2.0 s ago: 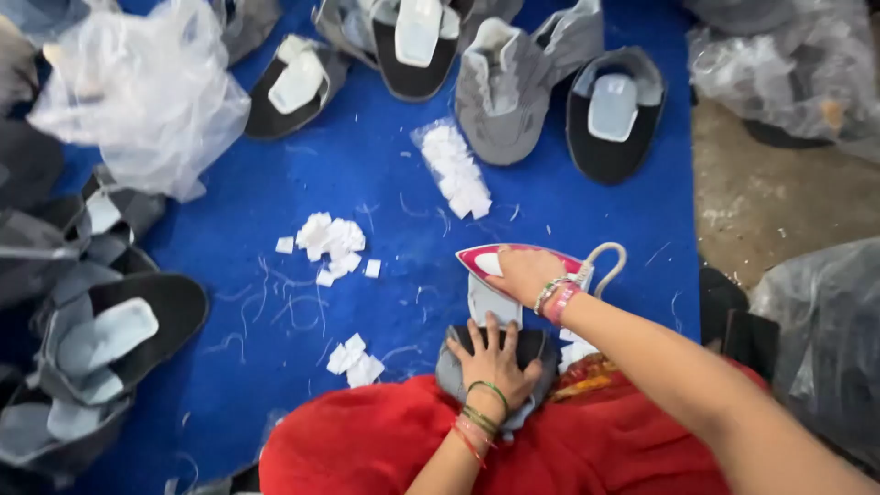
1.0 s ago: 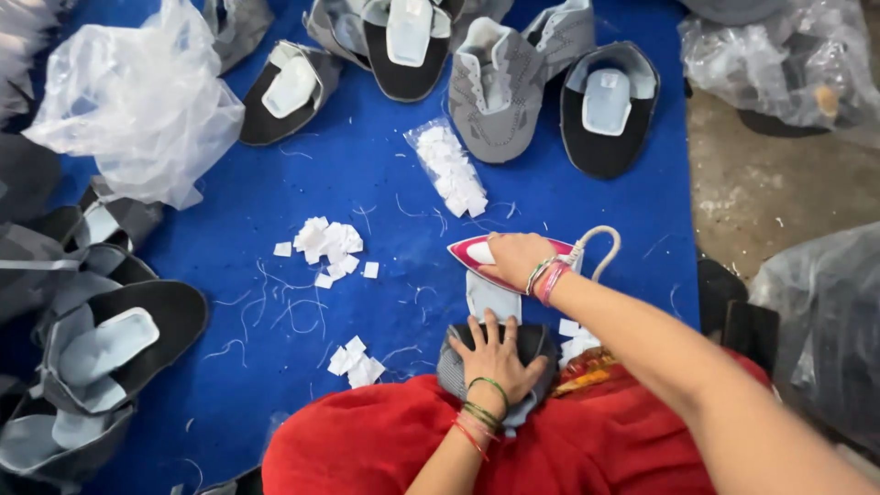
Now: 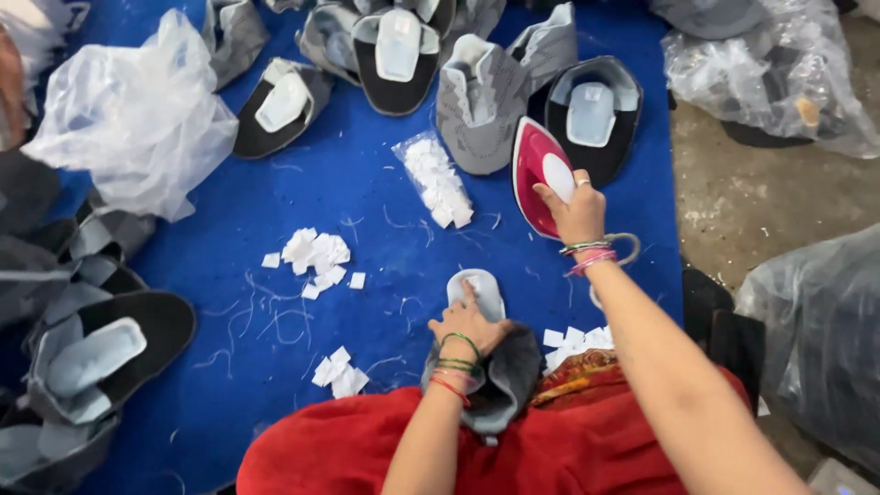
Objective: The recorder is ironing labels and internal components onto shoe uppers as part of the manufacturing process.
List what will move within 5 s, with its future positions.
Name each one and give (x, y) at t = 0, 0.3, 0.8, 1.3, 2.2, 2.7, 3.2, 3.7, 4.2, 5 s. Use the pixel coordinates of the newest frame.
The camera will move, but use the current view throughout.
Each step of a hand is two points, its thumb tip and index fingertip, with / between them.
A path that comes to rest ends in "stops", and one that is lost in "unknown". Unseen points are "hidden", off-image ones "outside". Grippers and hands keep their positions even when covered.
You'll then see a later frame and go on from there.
pink and white iron: (545, 179) (581, 199) (575, 220) (562, 211) stops
gray shoe upper with pale tongue: (107, 353) (107, 353) (107, 353) (97, 346) (488, 294) (484, 309) (483, 355) (469, 355) (451, 354) (446, 353)
small white label: hidden hidden hidden hidden hidden hidden hidden hidden (486, 290) (464, 281)
left hand: (514, 324)/(459, 280) (511, 355)/(477, 309) (445, 194)/(425, 155) (169, 371)/(164, 372) (452, 349)/(469, 324) (481, 304)/(468, 282) (467, 327)/(454, 316) (489, 331)/(476, 307) (481, 323)/(456, 303) (483, 324)/(458, 298)
right hand: (529, 185)/(562, 182) (571, 216)/(585, 212) (565, 238)/(590, 232) (617, 273)/(633, 266) (580, 257)/(510, 248) (526, 273)/(495, 276) (452, 410)/(466, 393) (536, 343)/(531, 309) (488, 284)/(486, 277) (469, 274)/(464, 269)

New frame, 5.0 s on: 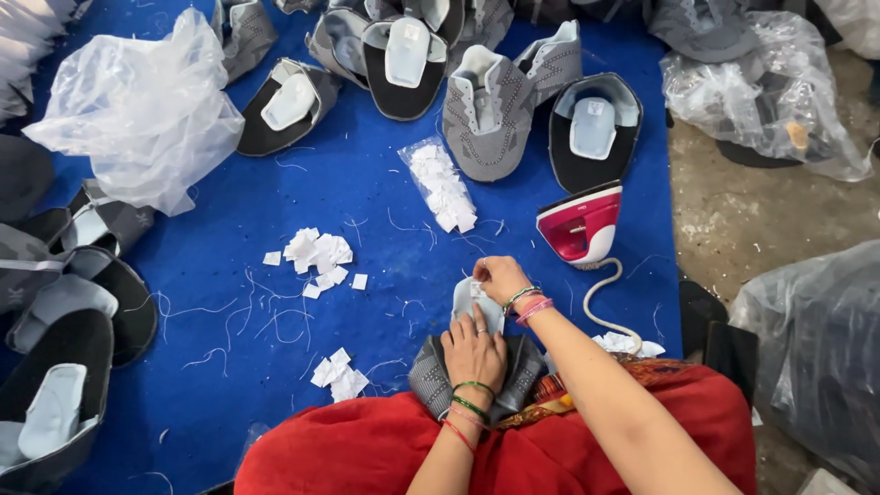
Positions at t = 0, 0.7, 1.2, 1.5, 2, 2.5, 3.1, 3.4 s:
pink and white iron: (582, 226) (582, 226) (580, 212) (522, 267) (534, 264) (524, 288) stops
left hand: (499, 333)/(474, 305) (497, 323)/(475, 291) (496, 325)/(475, 293) (495, 327)/(474, 294) (528, 360)/(495, 322) (533, 370)/(493, 329) stops
right hand: (483, 282)/(477, 276) (520, 270)/(520, 266) (575, 233)/(592, 222) (492, 283)/(522, 257) (494, 285)/(508, 265) (487, 301)/(503, 280) (495, 309)/(512, 284) (496, 303)/(514, 281)

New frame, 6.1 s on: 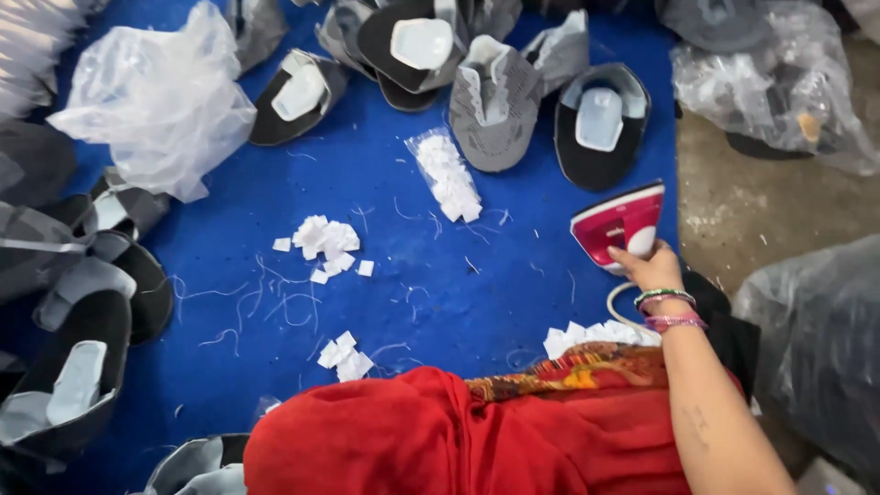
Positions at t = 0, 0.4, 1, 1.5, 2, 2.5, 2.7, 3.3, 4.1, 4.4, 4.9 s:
gray shoe upper with pale tongue: hidden (180, 338) (459, 245) (494, 354) (468, 331) (472, 358) (467, 355) (474, 356) (474, 354) (475, 357) (479, 361)
small white label: hidden hidden hidden hidden hidden (308, 276) (338, 260) (459, 282) (468, 277) stops
right hand: (615, 250)/(634, 244) (582, 287)/(579, 282) (519, 236)/(483, 243) (508, 301)/(508, 286) (474, 351)/(450, 334) (467, 377)/(449, 358) (466, 356)/(464, 347) (469, 351)/(472, 280) (480, 345)/(472, 280) (480, 346)/(473, 279) (474, 351)/(478, 287)

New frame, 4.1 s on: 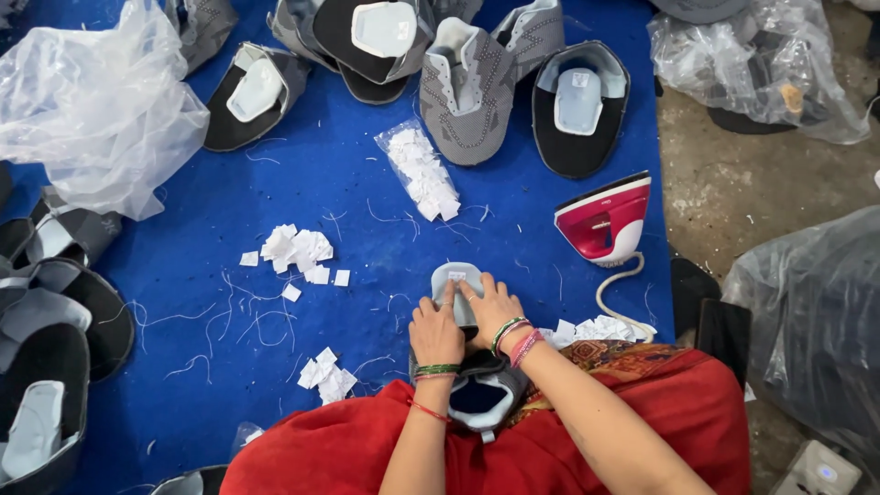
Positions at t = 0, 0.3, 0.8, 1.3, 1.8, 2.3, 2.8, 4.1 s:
small white label: hidden hidden hidden hidden hidden hidden (342, 279) (403, 256)
left hand: (449, 322)/(449, 282) (450, 318)/(451, 282) (454, 280)/(452, 266) (456, 274)/(448, 267) (335, 276)/(331, 272) (307, 292)/(302, 285) (347, 274)/(334, 276) (383, 260)/(385, 247)

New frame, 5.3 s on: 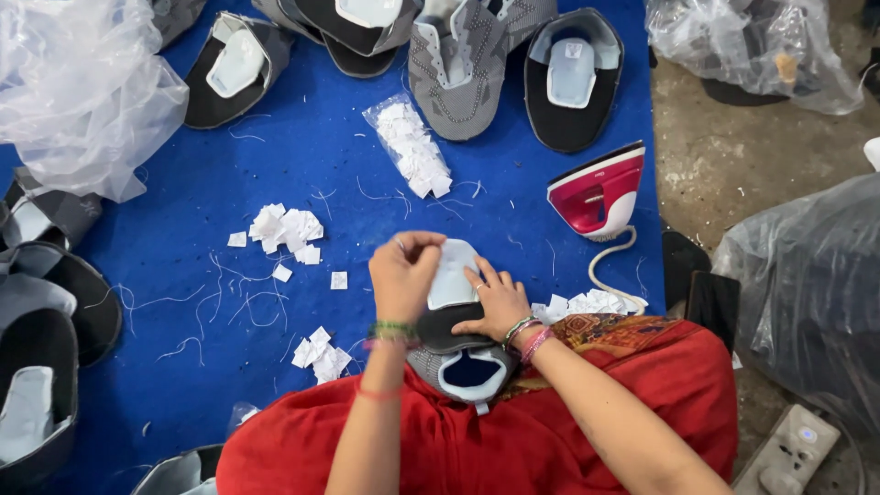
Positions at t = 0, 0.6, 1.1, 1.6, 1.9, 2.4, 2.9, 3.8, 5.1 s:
pink and white iron: (598, 193) (598, 193) (598, 193) (598, 193) (598, 193) (598, 193) (598, 193) (520, 235) (498, 260)
small white label: (441, 245) (460, 250) (453, 260) (450, 261) (450, 262) (449, 262) (448, 261) (449, 260) hidden
left hand: (432, 249)/(438, 238) (450, 254)/(455, 249) (437, 295)/(446, 270) (441, 304)/(446, 266) (440, 302)/(445, 267) (442, 301)/(446, 267) (443, 301)/(444, 267) (444, 298)/(445, 265) (505, 344)/(479, 305)
right hand: (455, 334)/(468, 270) (461, 340)/(463, 265) (459, 339)/(455, 263) (461, 336)/(455, 264) (461, 337)/(454, 264) (462, 335)/(455, 264) (487, 314)/(493, 268) (506, 236)/(537, 210) (459, 273)/(466, 241)

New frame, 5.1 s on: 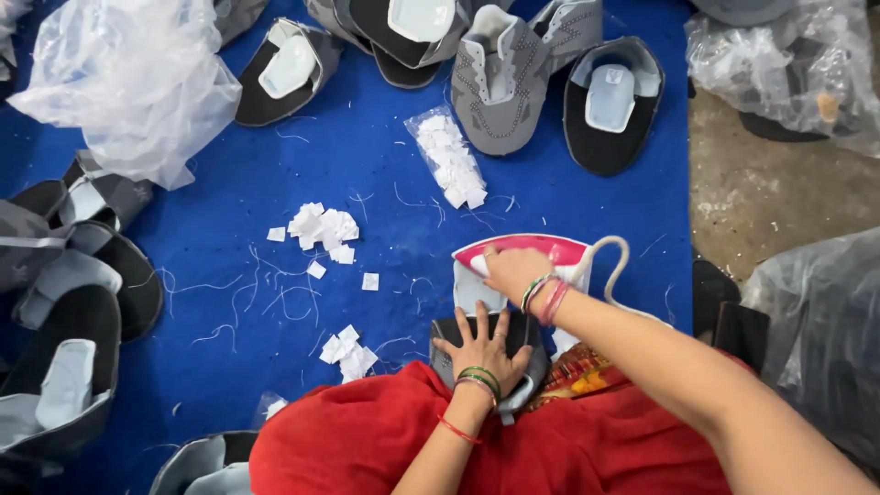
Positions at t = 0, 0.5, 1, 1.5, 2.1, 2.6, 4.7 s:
pink and white iron: (525, 267) (526, 268) (512, 263) (517, 260) (527, 272) (560, 186) (619, 222)
right hand: (486, 277)/(494, 246) (494, 283)/(501, 252) (477, 276)/(483, 244) (484, 272)/(491, 240) (495, 281)/(502, 250) (549, 185)/(579, 175) (532, 326)/(505, 298)

